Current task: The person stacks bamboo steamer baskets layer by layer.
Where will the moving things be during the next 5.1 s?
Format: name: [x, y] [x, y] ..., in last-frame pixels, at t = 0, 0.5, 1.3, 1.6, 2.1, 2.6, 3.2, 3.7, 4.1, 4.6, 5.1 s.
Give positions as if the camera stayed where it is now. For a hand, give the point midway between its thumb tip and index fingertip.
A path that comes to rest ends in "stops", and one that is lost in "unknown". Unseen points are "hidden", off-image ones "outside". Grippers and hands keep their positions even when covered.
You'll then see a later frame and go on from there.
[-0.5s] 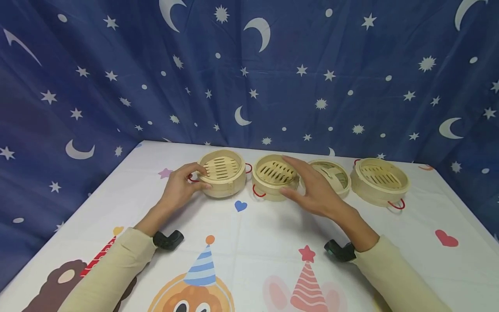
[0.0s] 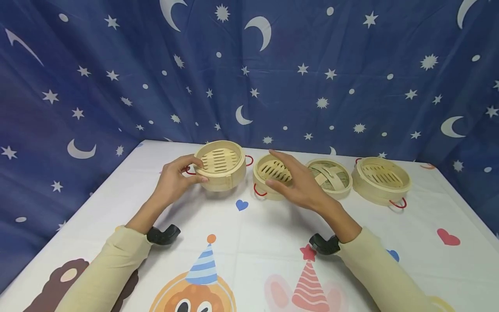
bamboo steamer basket with red handles: [221, 165] [229, 167] [247, 181] [255, 187] [266, 197] [274, 208] [277, 216] [277, 218] stops
left hand: [204, 173] [210, 175] [226, 189] [233, 194] [243, 206] [252, 215] [256, 223] stops
right hand: [267, 167] [258, 167] [269, 175] [276, 182] [288, 194] [298, 204] [300, 214] [300, 217] [300, 219] [299, 221] [300, 224]

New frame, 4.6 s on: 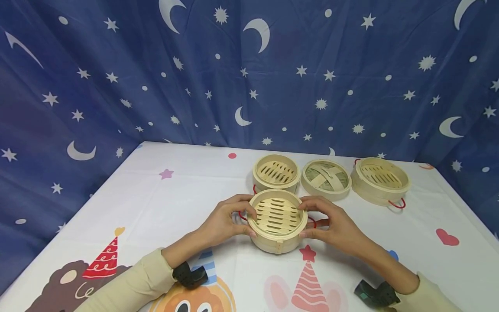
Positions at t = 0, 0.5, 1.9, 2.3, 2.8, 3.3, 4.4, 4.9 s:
bamboo steamer basket with red handles: [277, 174] [277, 174] [277, 174] [277, 174] [277, 174] [276, 175] [281, 170] [288, 162]
right hand: [298, 222] [299, 225] [303, 192] [301, 180] [290, 180] [289, 186] [296, 179] [305, 173]

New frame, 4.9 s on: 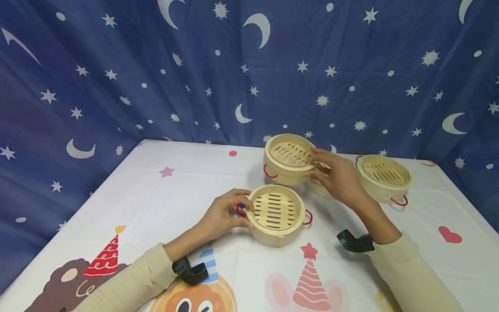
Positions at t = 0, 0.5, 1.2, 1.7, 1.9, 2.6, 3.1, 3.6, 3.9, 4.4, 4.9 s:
bamboo steamer basket with red handles: [275, 215] [276, 216] [277, 235] stops
bamboo steamer basket with red handles: [289, 159] [287, 168] [282, 177] [280, 183] [280, 185] [278, 195] [277, 197] stops
left hand: [253, 219] [254, 219] [252, 204] [253, 201] [252, 202] [253, 203] [255, 204] [254, 206] [253, 207] [263, 220] [261, 215]
right hand: [306, 171] [305, 178] [301, 185] [302, 190] [302, 192] [302, 201] [302, 205] [302, 209] [302, 207] [304, 194] [305, 200]

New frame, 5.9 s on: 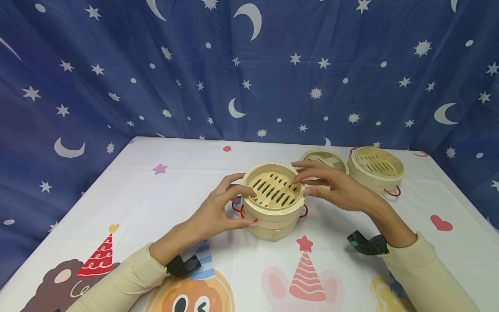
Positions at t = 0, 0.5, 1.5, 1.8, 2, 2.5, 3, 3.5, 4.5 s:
left hand: [255, 211] [253, 210] [252, 205] [252, 204] [252, 204] [251, 205] [251, 204] stops
right hand: [298, 190] [298, 192] [299, 198] [298, 193] [299, 192] [300, 195] [299, 197] [300, 198] [309, 183]

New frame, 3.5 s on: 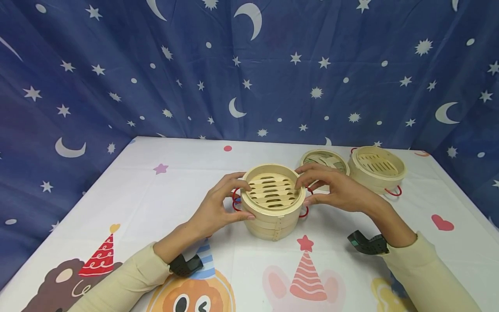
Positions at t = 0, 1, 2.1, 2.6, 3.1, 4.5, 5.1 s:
bamboo steamer basket with red handles: [377, 169] [377, 169] [377, 169] [377, 169] [377, 169] [377, 169] [380, 158]
right hand: [300, 198] [310, 182] [369, 161] [388, 163] [390, 166] [388, 178] [394, 164]

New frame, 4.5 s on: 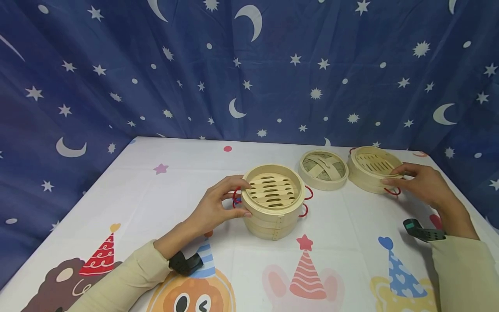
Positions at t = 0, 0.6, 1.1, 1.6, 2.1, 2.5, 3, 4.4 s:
bamboo steamer basket with red handles: [376, 169] [378, 157] [372, 148] [365, 142] [353, 142] [338, 146] [318, 151] [287, 168]
right hand: [387, 178] [392, 165] [389, 155] [385, 150] [371, 149] [356, 154] [337, 161] [309, 179]

